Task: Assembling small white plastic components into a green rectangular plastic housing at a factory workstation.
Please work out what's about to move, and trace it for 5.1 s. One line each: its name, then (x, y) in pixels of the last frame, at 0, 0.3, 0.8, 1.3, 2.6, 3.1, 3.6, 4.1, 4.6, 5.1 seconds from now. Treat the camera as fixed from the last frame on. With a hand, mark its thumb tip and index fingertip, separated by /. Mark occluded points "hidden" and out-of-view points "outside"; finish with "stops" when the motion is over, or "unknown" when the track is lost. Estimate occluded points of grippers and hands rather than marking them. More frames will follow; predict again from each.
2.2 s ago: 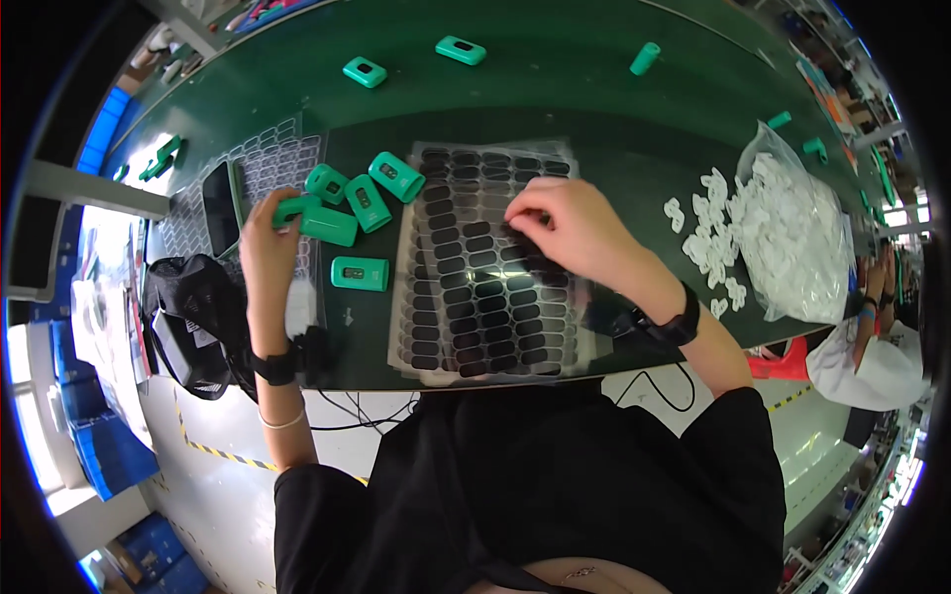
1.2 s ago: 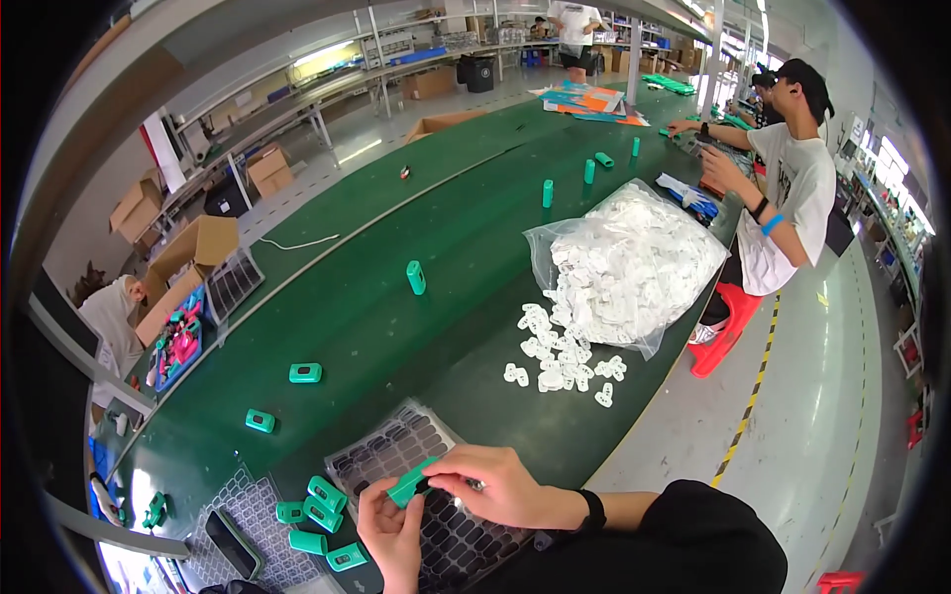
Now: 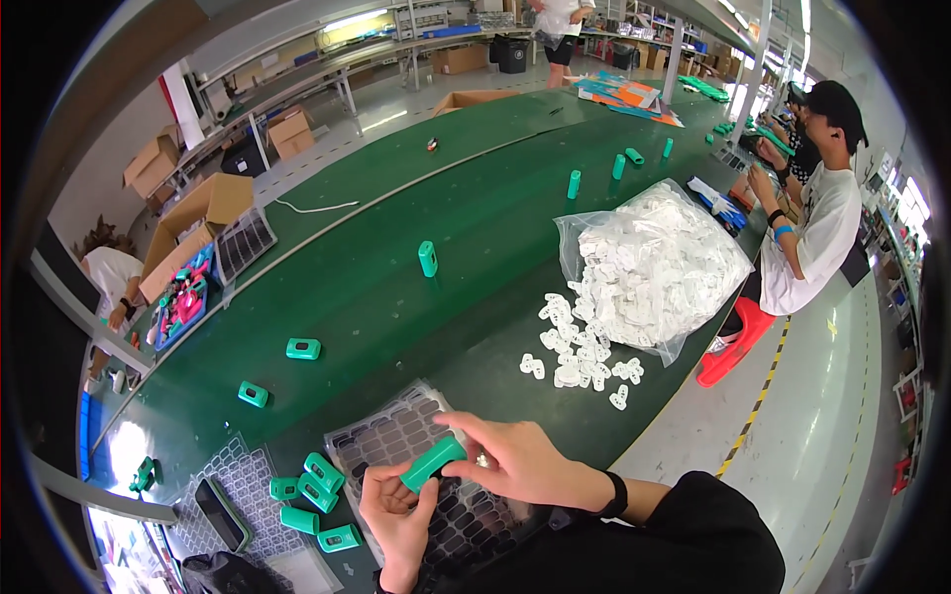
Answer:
green plastic housing: (432, 462) (459, 468) (416, 449) (415, 452) (393, 416) (340, 315) (308, 342) stops
green plastic housing: (324, 472) (324, 472) (324, 472) (324, 472) (324, 472) (324, 472) (316, 470) (328, 460) (390, 485) (404, 481)
small white plastic insert: hidden hidden (553, 332) (443, 417) (400, 412) hidden hidden hidden hidden hidden
black oval sticker: (440, 471) (461, 476) hidden hidden hidden (341, 312) (336, 317) stops
left hand: (433, 480)/(405, 465) (458, 486)/(433, 466) (412, 459)/(410, 431) (431, 463)/(420, 441) (403, 422)/(393, 396) (339, 320)/(323, 309) (335, 480)/(318, 449) (352, 466)/(338, 432) (414, 489)/(398, 462) (432, 484)/(417, 453)
right hand: (455, 462)/(446, 429) (466, 465)/(465, 451) (559, 338)/(553, 330) (450, 407)/(446, 403) (459, 441)/(425, 434) (454, 479)/(440, 468) (455, 489)/(449, 477) (453, 482)/(449, 469) (439, 475)/(430, 466) (443, 466)/(438, 464)

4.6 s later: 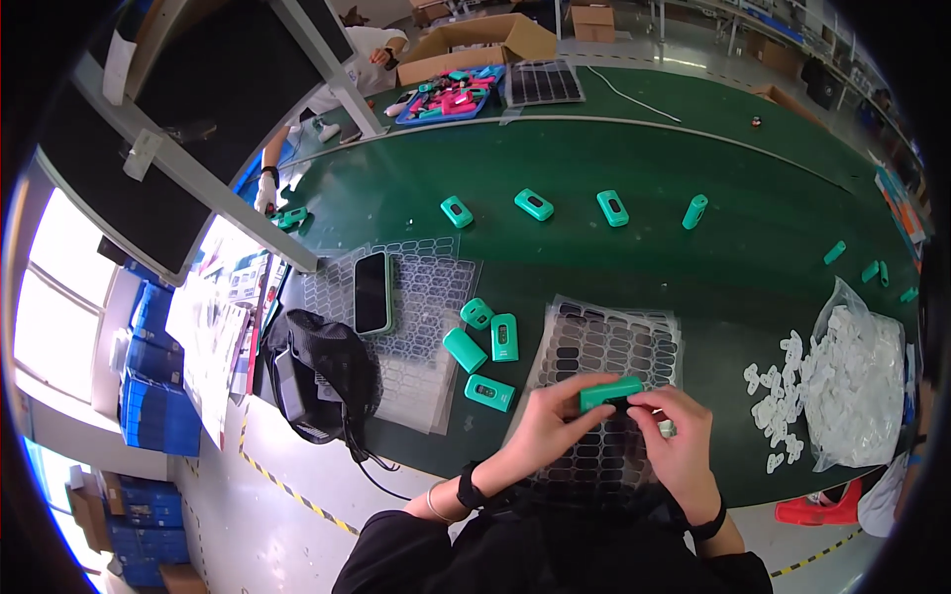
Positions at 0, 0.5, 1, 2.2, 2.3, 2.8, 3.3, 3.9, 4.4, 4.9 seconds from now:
green plastic housing: (611, 392) (627, 398) (637, 415) (648, 386) (646, 385) (654, 368) (642, 393) (674, 406) (683, 412) (684, 415)
small white plastic insert: hidden hidden hidden (769, 368) (766, 367) (762, 370) (757, 374) (690, 403) (665, 413) (665, 415)
left hand: (601, 405)/(608, 372) (623, 413)/(635, 378) (641, 423)/(653, 389) (640, 380)/(656, 355) (645, 384)/(660, 360) (663, 385)/(658, 354) (629, 406)/(655, 381) (651, 421)/(668, 394) (651, 428)/(673, 399) (646, 431)/(672, 405)
right hand: (634, 410)/(638, 398) (645, 406)/(646, 402) (666, 412)/(671, 384) (769, 373)/(771, 360) (769, 371)/(772, 359) (787, 363)/(791, 358) (773, 381)/(770, 364) (701, 405)/(703, 399) (683, 436)/(681, 421) (684, 443)/(671, 425)

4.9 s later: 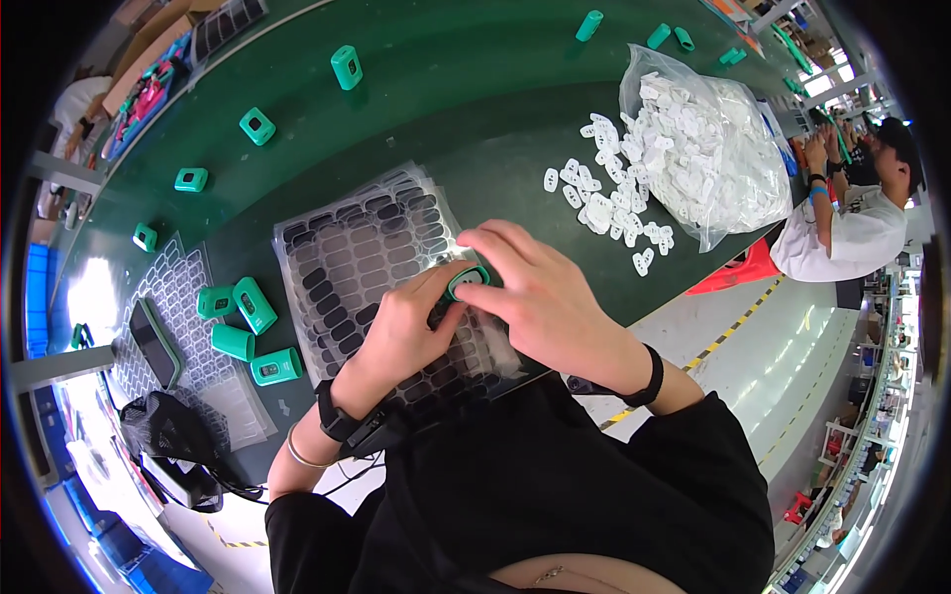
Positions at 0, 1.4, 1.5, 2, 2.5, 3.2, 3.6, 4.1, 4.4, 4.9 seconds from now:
green plastic housing: (465, 281) (280, 97) stops
green plastic housing: (346, 67) (370, 87) (389, 143) (401, 290) (399, 294) (405, 288) (306, 245) (333, 250) (480, 268) (520, 244)
small white plastic insert: hidden (547, 243) (546, 241) (450, 264) (409, 288) hidden hidden hidden hidden hidden
black oval sticker: hidden hidden hidden hidden hidden hidden hidden hidden (493, 289) (520, 257)
left hand: (459, 305)/(469, 263) (370, 94)/(361, 67) (389, 159)/(394, 121) (415, 298)/(401, 268) (423, 299)/(408, 271) (410, 295)/(398, 270) (304, 252)/(286, 230) (325, 270)/(307, 235) (441, 300)/(436, 238) (496, 278)/(500, 213)
right hand: (507, 299)/(476, 289) (561, 241)/(559, 235) (559, 240)/(556, 230) (472, 259)/(469, 248) (428, 292)/(426, 283) (448, 300)/(412, 288) (428, 329)/(422, 315) (425, 326)/(424, 312) (510, 292)/(512, 268) (534, 255)/(547, 220)

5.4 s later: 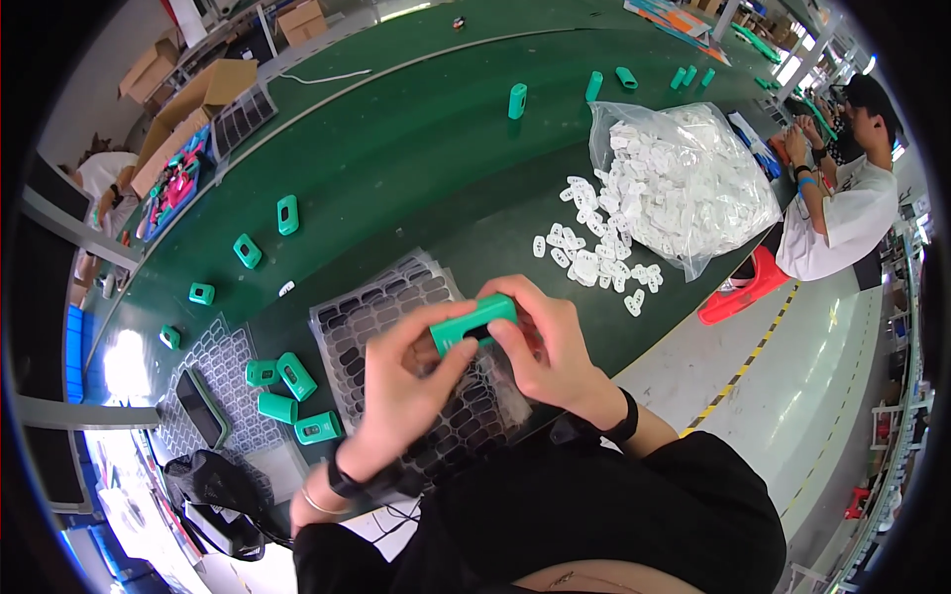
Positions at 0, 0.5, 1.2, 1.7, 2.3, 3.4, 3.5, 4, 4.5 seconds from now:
green plastic housing: (474, 322) (341, 180) (305, 202) stops
green plastic housing: (296, 376) (293, 376) (289, 377) (299, 368) (341, 308) (345, 323) (346, 318) (384, 339) (390, 336)
black oval sticker: (478, 331) (343, 176) (315, 193) stops
black oval sticker: hidden hidden hidden hidden hidden (403, 298) (407, 289) (443, 322) (416, 334)
left hand: (467, 342)/(465, 302) (335, 174)/(321, 167) (298, 387)/(282, 363) (311, 384)/(296, 345) (347, 341)/(320, 303) (361, 345)/(341, 320) (360, 340)/(344, 317) (414, 364)/(383, 321) (419, 355)/(395, 316)
right hand: (493, 324)/(489, 299) (445, 396)/(421, 352) (417, 334)/(413, 319) (402, 341)/(400, 329) (404, 353)/(398, 337) (410, 305)/(414, 294) (418, 294)/(416, 283) (463, 314)/(457, 296) (435, 327)/(426, 302)

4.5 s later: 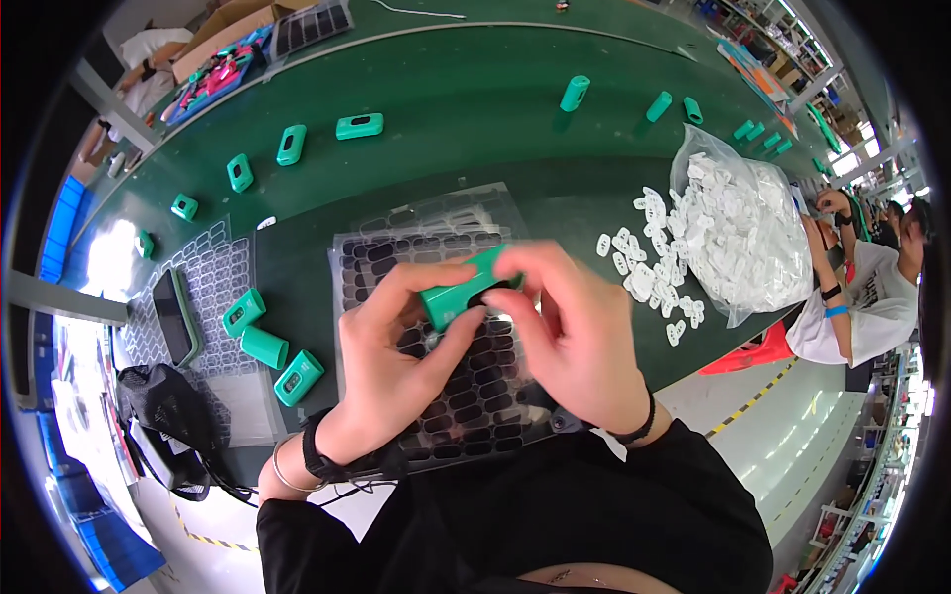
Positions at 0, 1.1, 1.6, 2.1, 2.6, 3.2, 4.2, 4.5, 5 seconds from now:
green plastic housing: (468, 288) (476, 292) (477, 292) (487, 292) (484, 295) (487, 293) (402, 96) (389, 114) (386, 114)
small white plastic insert: hidden (594, 243) (591, 244) (591, 243) (535, 265) (485, 295) hidden hidden hidden
black oval sticker: (480, 297) hidden hidden hidden hidden hidden (404, 97) (391, 111) (386, 109)
left hand: (472, 322)/(462, 267) (475, 305)/(481, 263) (483, 311)/(490, 278) (490, 310)/(500, 277) (490, 311)/(497, 276) (487, 312)/(492, 277) (411, 100)/(397, 72) (389, 100)/(363, 80) (309, 387)/(296, 350)
right hand: (504, 294)/(506, 262) (600, 243)/(608, 237) (604, 248)/(607, 238) (601, 250)/(610, 242) (544, 267)/(557, 262) (512, 325)/(513, 303) (479, 344)/(483, 326) (473, 335)/(483, 322) (498, 329)/(506, 322)

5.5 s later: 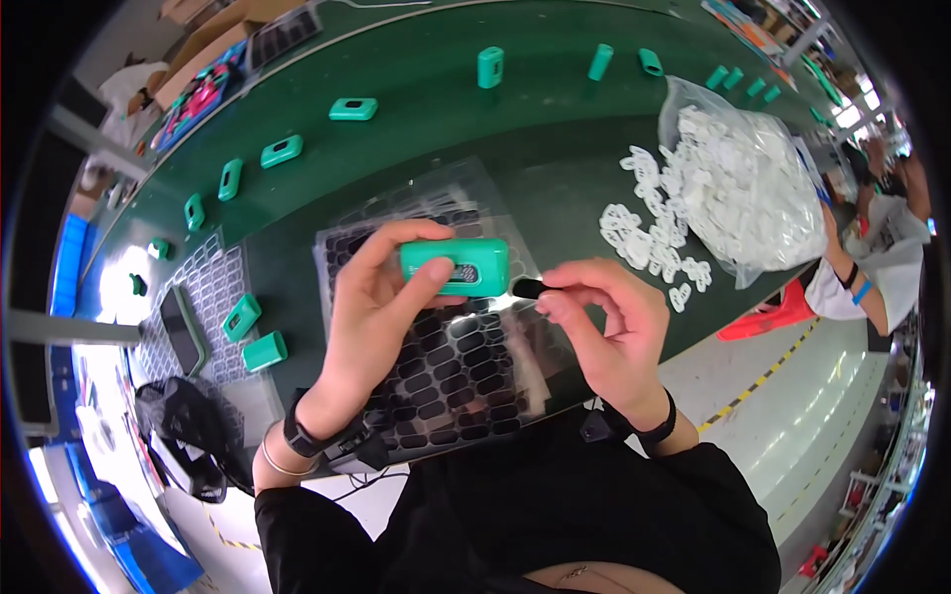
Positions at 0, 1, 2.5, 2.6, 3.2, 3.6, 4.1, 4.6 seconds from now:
green plastic housing: (455, 267) (514, 293) (477, 317) (455, 314) (436, 293) (430, 296) (445, 288) (440, 298)
black oval sticker: (528, 288) (510, 306) hidden hidden hidden hidden hidden hidden
loose pile of white plastic inserts: (651, 235) (651, 235) (594, 208) (591, 207) stops
left hand: (447, 275)/(438, 225) (496, 322)/(485, 280) (456, 336)/(461, 300) (439, 333)/(440, 296) (442, 309)/(443, 280) (438, 313)/(440, 285) (450, 305)/(449, 273) (452, 316)/(449, 279)
right hand: (546, 298)/(546, 272) (527, 300)/(533, 261) (604, 259)/(620, 216) (605, 258)/(618, 215) (631, 159)/(633, 136) (618, 166)/(613, 161) (622, 168)/(618, 162) (457, 295)/(453, 285)

